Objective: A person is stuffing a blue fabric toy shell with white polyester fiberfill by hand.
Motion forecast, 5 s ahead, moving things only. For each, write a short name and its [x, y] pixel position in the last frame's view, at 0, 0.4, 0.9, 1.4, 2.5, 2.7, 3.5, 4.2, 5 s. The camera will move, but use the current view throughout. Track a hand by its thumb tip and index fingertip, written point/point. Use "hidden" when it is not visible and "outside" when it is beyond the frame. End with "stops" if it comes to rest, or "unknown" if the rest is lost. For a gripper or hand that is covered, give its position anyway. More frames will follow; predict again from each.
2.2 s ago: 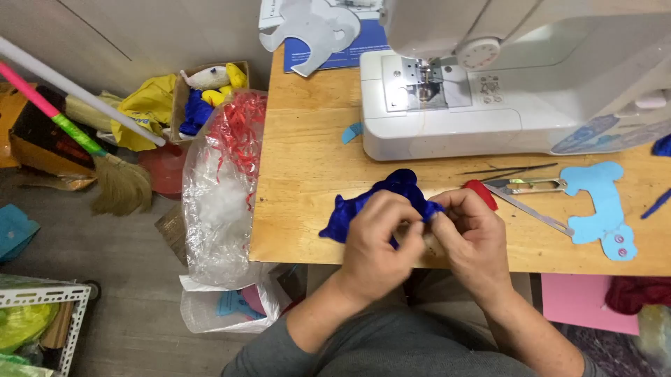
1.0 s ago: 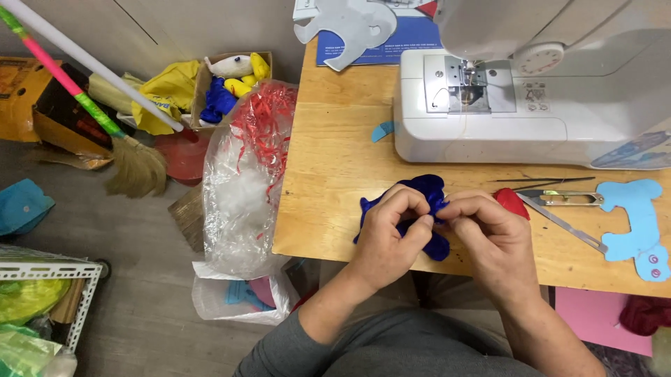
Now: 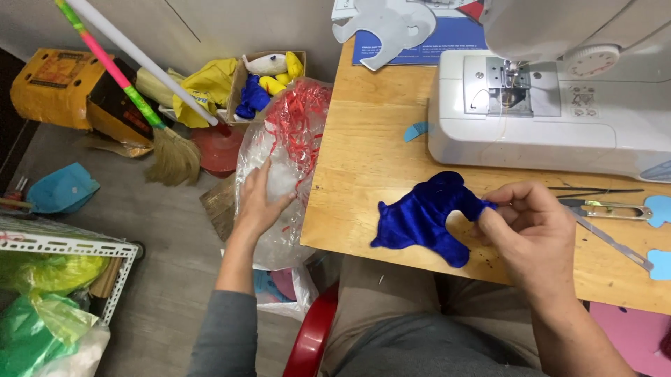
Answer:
blue velvet toy shell: [428, 215] [436, 217] [450, 188] [479, 171] [475, 171] [479, 175] [465, 180] [472, 177] [488, 183]
white fiberfill clump: [279, 180] [251, 183] [447, 262] [478, 229] [458, 229] [465, 228] [450, 214] [457, 236] [467, 250]
left hand: [295, 195]/[268, 157] [242, 180]/[238, 174] [448, 260]/[440, 240] [479, 217]/[471, 193] [476, 201]/[456, 189] [463, 215]/[475, 207] [451, 197]/[461, 179] [467, 205]/[459, 185] [490, 207]/[490, 187]
right hand: [485, 212]/[491, 203] [489, 198]/[501, 195] [480, 195]/[489, 199] [482, 211]/[494, 195] [475, 204]/[477, 202] [482, 200]/[481, 197] [462, 213]/[467, 213] [480, 206]/[483, 207] [495, 212]/[497, 211]

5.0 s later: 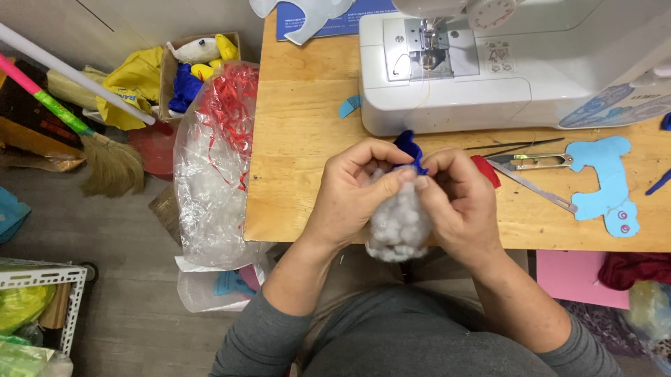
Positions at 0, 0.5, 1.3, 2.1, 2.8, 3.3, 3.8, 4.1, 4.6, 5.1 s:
blue velvet toy shell: [409, 150] [414, 149] [392, 148] [379, 184] [385, 169] [364, 167] [365, 164] [356, 169] [365, 162] [355, 164]
white fiberfill clump: [397, 220] [402, 201] [393, 206] [380, 263] [392, 225] [371, 228] [386, 217] [375, 216] [383, 210] [376, 216]
left hand: [412, 174]/[410, 154] [401, 237]/[381, 138] [383, 186]/[391, 161] [376, 242]/[364, 229] [380, 230]/[370, 190] [374, 204]/[358, 201] [386, 230]/[379, 201] [378, 201]/[366, 202] [376, 221]/[388, 203] [367, 204]/[373, 204]
right hand: [420, 178]/[423, 177] [439, 165]/[440, 163] [406, 189]/[413, 187] [384, 225]/[386, 223] [407, 202]/[406, 199] [383, 221]/[386, 217] [394, 202]/[394, 202] [390, 208]/[391, 206] [400, 197]/[399, 194] [387, 205]/[388, 206]

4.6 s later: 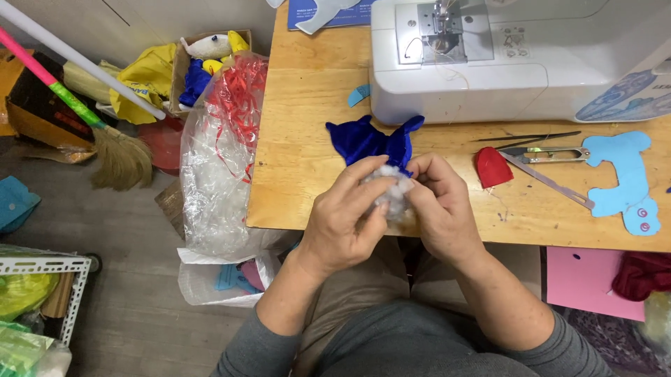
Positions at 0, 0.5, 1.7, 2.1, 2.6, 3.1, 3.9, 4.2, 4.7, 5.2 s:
blue velvet toy shell: [372, 142] [362, 145] [368, 163] [363, 154] [357, 162] [357, 160] [353, 157] [355, 163] [350, 148] [354, 145]
white fiberfill clump: [390, 193] [382, 200] [368, 199] [388, 203] [372, 199] [380, 180] [374, 181] [377, 181] hidden hidden
left hand: [382, 202]/[395, 183] [374, 187]/[380, 187] [362, 192]/[348, 181] [370, 203]/[382, 196] [362, 188]/[364, 189] [375, 209]/[360, 185] [369, 188]/[365, 191] [370, 188]/[384, 181] [354, 182]/[356, 190] [360, 181]/[352, 190]
right hand: [407, 181]/[407, 179] [394, 190]/[395, 190] [383, 208]/[383, 206] [399, 190]/[400, 189] [384, 203]/[386, 202] [402, 178]/[402, 174] [392, 185]/[390, 187] [399, 185]/[399, 186] [390, 198]/[391, 200] [391, 197]/[393, 200]

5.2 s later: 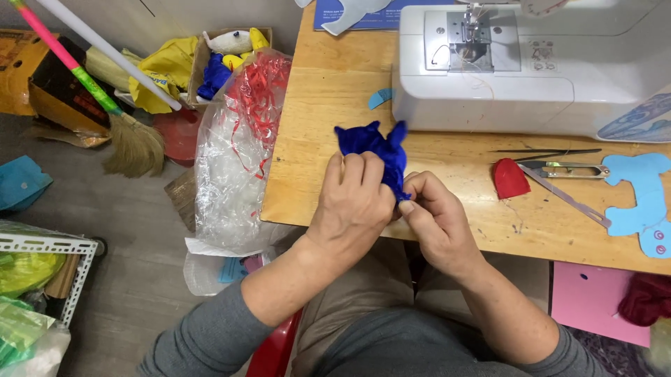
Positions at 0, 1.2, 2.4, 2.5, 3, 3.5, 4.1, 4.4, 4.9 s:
blue velvet toy shell: [374, 147] [370, 159] [357, 151] [358, 151] [362, 147] [362, 158] stops
clear plastic bag with red ribbons: [240, 150] [244, 143] [242, 141] [240, 134] [241, 119] [236, 132] [239, 138] [242, 144] [241, 137]
left hand: [378, 183]/[369, 191] [266, 198]/[261, 183] [273, 202]/[275, 203] [271, 202]/[274, 204] [275, 153]/[278, 156] [225, 194]/[260, 192] [280, 192]/[281, 191] [282, 202]/[282, 202] [286, 198]/[284, 199]
right hand: [408, 200]/[409, 204] [414, 188]/[413, 185] [395, 186]/[394, 194] [396, 185]/[395, 193] [399, 185]/[398, 191] stops

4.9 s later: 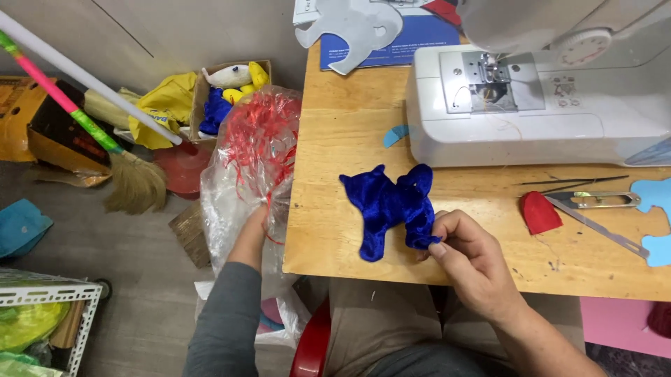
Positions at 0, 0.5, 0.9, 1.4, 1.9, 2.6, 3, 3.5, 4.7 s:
blue velvet toy shell: [391, 205] [387, 200] [389, 210] [387, 209] [388, 206] [390, 212] [390, 216] [391, 220] [404, 196]
white fiberfill clump: hidden hidden hidden hidden hidden hidden [242, 251] [252, 277] [456, 249]
clear plastic bag with red ribbons: [252, 178] [246, 167] [248, 181] [248, 181] [247, 186] [248, 189] [250, 201] [263, 233] [263, 233]
white padded bag: [268, 316] [268, 316] [268, 316] [268, 316] [268, 316] [268, 316] [268, 316] outside outside
left hand: [299, 235]/[298, 236] [280, 195]/[280, 200] [270, 206]/[271, 217] [281, 230]/[284, 232] [280, 230]/[287, 232] [289, 233]/[296, 233] [248, 270]/[239, 265] [240, 295]/[229, 261] [451, 242]/[445, 240]
right hand: [434, 243]/[435, 249] [433, 240]/[432, 246] [434, 248]/[433, 254] [433, 245]/[432, 251] [432, 245]/[432, 250] [434, 250]/[433, 255] [437, 252]/[435, 255] [439, 252]/[437, 256] [457, 245]/[446, 231]

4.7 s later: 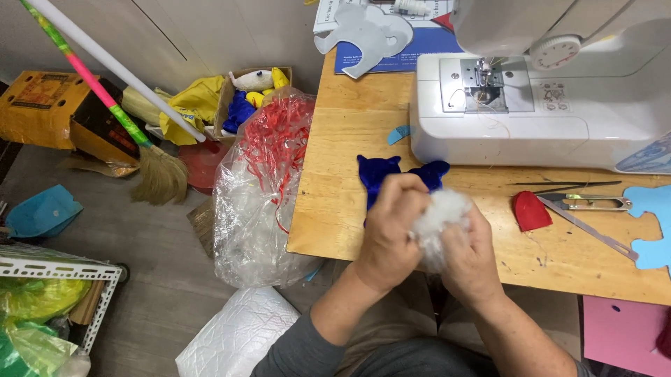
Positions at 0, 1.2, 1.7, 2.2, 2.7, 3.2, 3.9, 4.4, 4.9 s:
white fiberfill clump: [440, 223] [415, 245] [423, 259] [408, 257] [400, 252] [396, 259] [396, 257] [401, 246] [407, 235]
left hand: [435, 215]/[429, 211] [419, 204]/[414, 218] [423, 220]/[431, 212] [401, 207]/[417, 191] [399, 203]/[405, 173] [400, 204]/[404, 193] [404, 203]/[413, 187] [398, 277]/[381, 193] [404, 225]/[402, 207]
right hand: [443, 221]/[433, 208] [432, 223]/[428, 223] [448, 209]/[444, 209] [418, 225]/[421, 225] [422, 208]/[424, 212] [412, 219]/[416, 221] [414, 219]/[417, 219] [428, 212]/[428, 209] [428, 221]/[422, 218]

